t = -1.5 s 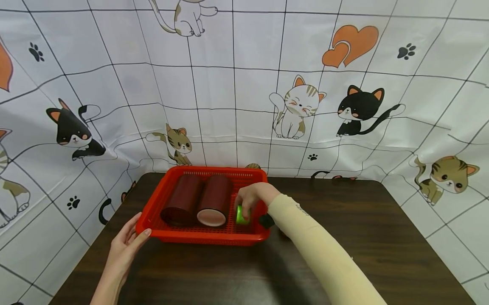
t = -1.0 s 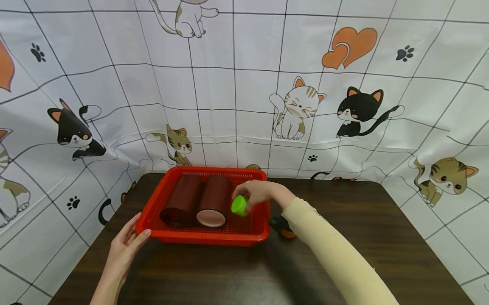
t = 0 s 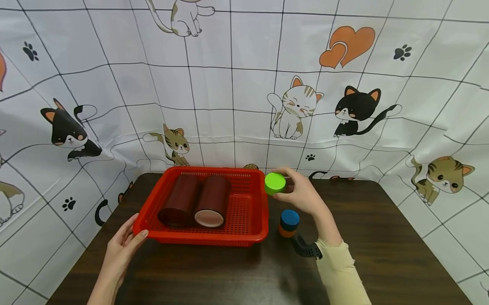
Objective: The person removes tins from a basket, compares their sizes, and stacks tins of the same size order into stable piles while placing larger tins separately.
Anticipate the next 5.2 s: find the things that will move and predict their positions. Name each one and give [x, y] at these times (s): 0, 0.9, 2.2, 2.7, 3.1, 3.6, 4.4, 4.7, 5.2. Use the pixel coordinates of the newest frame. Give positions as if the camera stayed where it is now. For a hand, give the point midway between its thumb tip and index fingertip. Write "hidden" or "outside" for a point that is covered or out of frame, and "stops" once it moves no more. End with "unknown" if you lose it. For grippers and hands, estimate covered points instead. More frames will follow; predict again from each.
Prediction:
small tin with green lid: [275, 184] [292, 205] [292, 215] stops
right hand: [270, 183] [288, 202] [288, 210] [288, 210] [287, 210] [287, 210] [273, 187] [264, 178] [244, 161]

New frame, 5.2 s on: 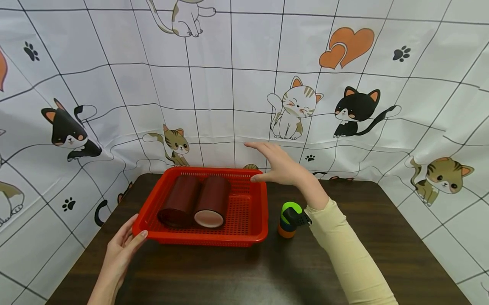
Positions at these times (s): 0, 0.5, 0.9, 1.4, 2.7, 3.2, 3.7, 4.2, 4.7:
right hand: [245, 161] [221, 165] [215, 185] [207, 198] [205, 215] [207, 218] [208, 219] [207, 217] [205, 213]

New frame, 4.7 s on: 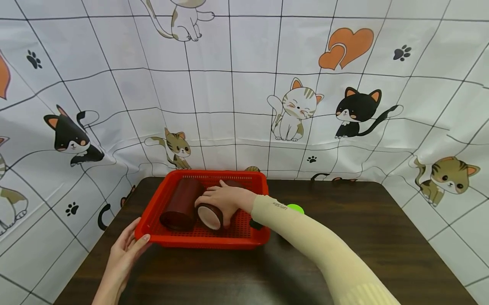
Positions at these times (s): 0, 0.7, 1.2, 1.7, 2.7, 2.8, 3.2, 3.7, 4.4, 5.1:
large maroon tin with white top: [219, 207] [209, 205] [208, 197] [216, 177] [230, 169] [232, 169] [246, 166] [273, 167] [320, 180] [338, 193]
right hand: [207, 216] [199, 204] [200, 193] [210, 171] [227, 154] [230, 153] [243, 151] [274, 151] [325, 163] [341, 180]

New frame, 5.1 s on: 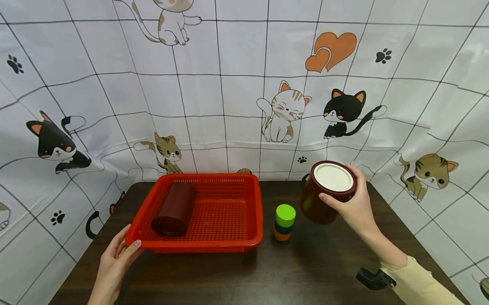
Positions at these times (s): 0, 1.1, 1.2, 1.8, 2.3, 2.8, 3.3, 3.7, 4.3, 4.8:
large maroon tin with white top: [327, 192] [324, 210] [323, 212] [322, 218] stops
right hand: [330, 179] [325, 196] [325, 198] [324, 205] stops

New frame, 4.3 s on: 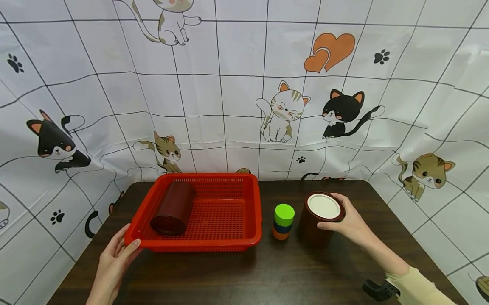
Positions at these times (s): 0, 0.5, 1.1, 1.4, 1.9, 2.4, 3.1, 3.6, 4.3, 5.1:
right hand: [322, 207] [322, 207] [322, 202] [318, 191] [295, 176] [264, 170] [237, 171] [210, 179] [179, 195] [168, 208]

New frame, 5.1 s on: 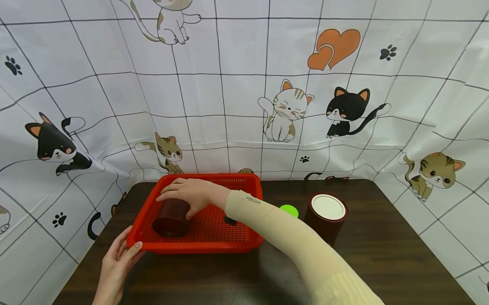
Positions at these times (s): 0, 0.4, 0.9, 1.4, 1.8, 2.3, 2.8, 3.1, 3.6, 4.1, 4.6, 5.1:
large all-maroon tin: [175, 211] [175, 211] [175, 210] [180, 210] [185, 212] [188, 213] [189, 213] [190, 211] [191, 210] [195, 203] [198, 199] [201, 194]
right hand: [169, 209] [169, 217] [167, 223] [169, 226] [173, 228] [174, 228] [174, 224] [173, 215] [176, 209] [182, 199] [186, 192] [192, 181]

